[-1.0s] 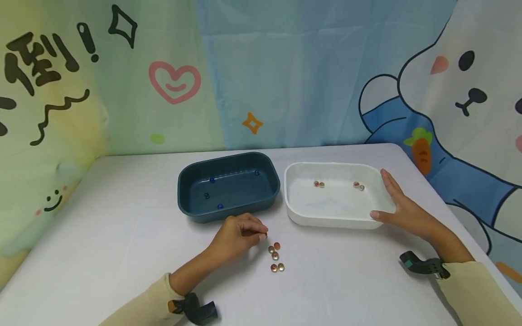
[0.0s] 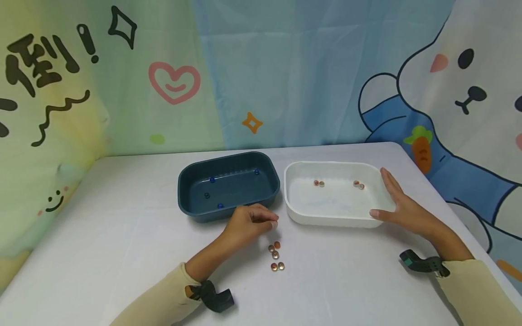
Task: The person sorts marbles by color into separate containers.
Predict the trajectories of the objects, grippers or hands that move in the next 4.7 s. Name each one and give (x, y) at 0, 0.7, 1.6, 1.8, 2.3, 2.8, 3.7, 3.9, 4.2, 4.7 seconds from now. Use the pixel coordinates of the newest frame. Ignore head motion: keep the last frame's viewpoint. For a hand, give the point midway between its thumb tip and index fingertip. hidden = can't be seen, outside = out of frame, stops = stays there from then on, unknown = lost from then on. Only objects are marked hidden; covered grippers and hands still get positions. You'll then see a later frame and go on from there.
amber glass marble: (276, 222) (290, 208) (297, 196) (298, 195) (302, 187) (304, 183) (302, 175) (346, 183) stops
left hand: (282, 220) (293, 207) (300, 197) (301, 195) (305, 189) (306, 185) (307, 176) (309, 177) (311, 181) (311, 192)

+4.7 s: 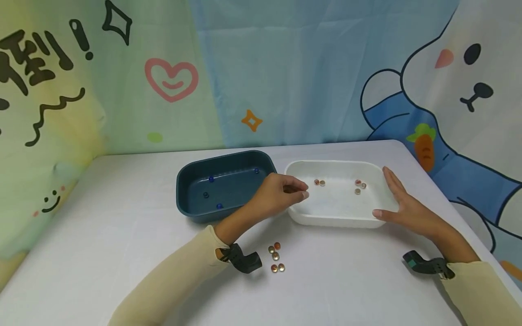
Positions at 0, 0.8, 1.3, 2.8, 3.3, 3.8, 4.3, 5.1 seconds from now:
amber glass marble: (274, 268) (274, 268) (274, 268) (278, 267) (277, 251) (283, 233) (292, 208) (299, 186)
left hand: (312, 192) (292, 219) (278, 240) (286, 266) (283, 249) (289, 231) (298, 206) (306, 184)

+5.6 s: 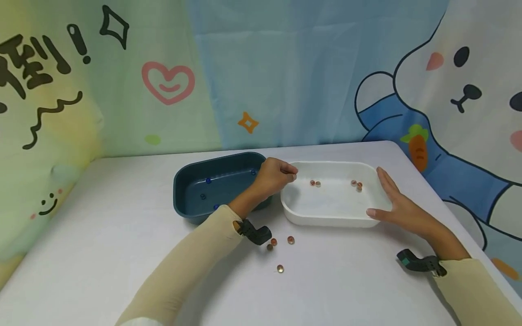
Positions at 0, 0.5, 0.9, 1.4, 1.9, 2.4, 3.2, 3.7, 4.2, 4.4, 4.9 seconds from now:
amber glass marble: (294, 175) (350, 190) stops
left hand: (302, 174) (302, 170) (305, 169) (306, 188) (300, 208) (296, 232) (289, 257) (289, 260) (290, 264) (289, 265) (288, 270)

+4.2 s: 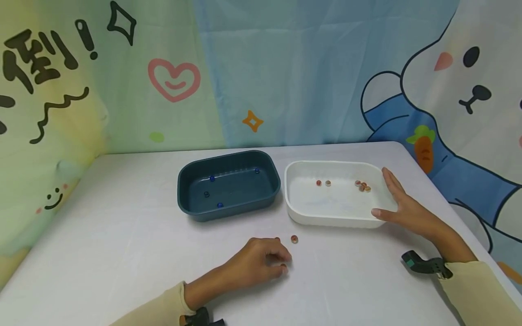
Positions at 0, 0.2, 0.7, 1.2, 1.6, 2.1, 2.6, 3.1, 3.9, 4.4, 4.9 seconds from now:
amber glass marble: (284, 266) (284, 266) (283, 270) (285, 268) (283, 263) (286, 254) (288, 229) (286, 214) (296, 197) (300, 190) (301, 183)
left hand: (294, 263) (293, 264) (292, 269) (291, 265) (288, 260) (292, 252) (294, 226) (292, 212) (301, 196) (305, 189) (307, 182)

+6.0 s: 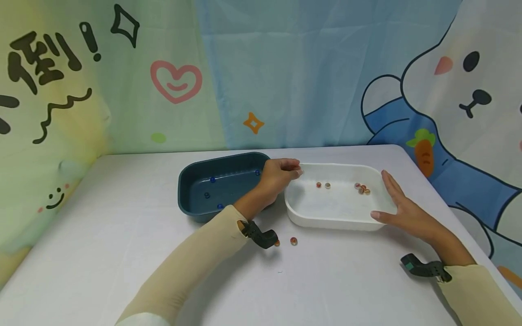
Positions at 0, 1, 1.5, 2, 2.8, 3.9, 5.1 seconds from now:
amber glass marble: (299, 168) (349, 184) stops
amber glass marble: (269, 241) (269, 241) (269, 241) (269, 241) (269, 241) (269, 240) (267, 229)
left hand: (306, 169) (304, 179) (298, 190) (296, 202) (287, 224) (275, 236) (274, 228)

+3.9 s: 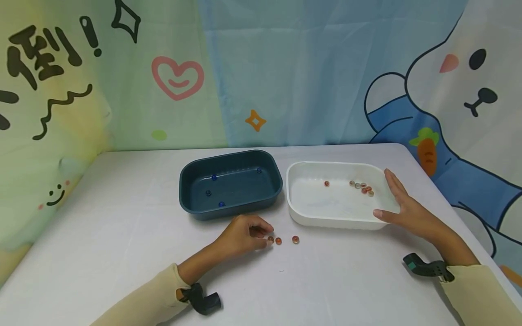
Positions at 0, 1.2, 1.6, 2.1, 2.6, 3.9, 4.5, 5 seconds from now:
amber glass marble: (271, 239) (269, 228) (275, 228) (279, 226) (280, 218) (298, 201) (301, 191) (298, 185)
left hand: (277, 235) (275, 227) (280, 227) (284, 224) (287, 216) (304, 201) (307, 191) (306, 185)

